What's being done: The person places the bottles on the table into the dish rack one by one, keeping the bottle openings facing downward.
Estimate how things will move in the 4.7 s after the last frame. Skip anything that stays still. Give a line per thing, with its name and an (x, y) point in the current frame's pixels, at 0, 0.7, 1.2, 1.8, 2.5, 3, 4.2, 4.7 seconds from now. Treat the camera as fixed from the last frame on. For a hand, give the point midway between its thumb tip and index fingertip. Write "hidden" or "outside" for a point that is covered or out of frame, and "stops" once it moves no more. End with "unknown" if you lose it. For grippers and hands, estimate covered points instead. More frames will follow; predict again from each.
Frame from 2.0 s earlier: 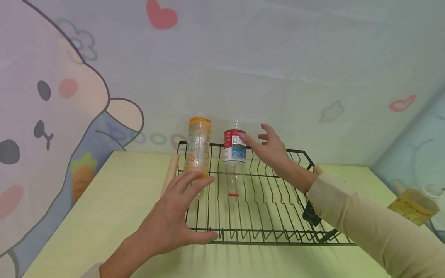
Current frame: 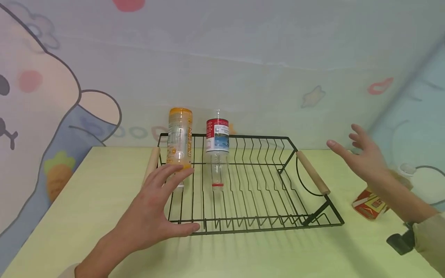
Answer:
plastic bottle with yellow and red label: (379, 197) (379, 197) (379, 197) (379, 197) (379, 197) (382, 192) (383, 192) (384, 180)
right hand: (333, 133) (369, 137) (398, 145) (412, 152) (394, 166) (380, 177) (363, 187) (362, 176)

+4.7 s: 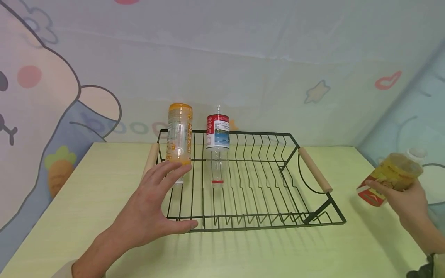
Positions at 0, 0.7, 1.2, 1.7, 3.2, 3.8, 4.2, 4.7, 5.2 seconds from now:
plastic bottle with yellow and red label: (390, 178) (379, 158) (360, 145) (338, 132) (265, 154) (251, 169) (251, 173) (249, 169) hidden
right hand: (365, 174) (355, 158) (339, 148) (320, 137) (258, 156) (245, 166) (244, 170) (245, 164) unknown

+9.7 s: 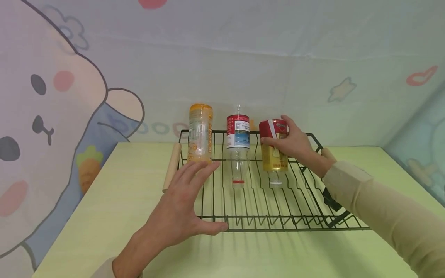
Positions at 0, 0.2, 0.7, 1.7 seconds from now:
right hand: (268, 127) (271, 126) (289, 116) unknown

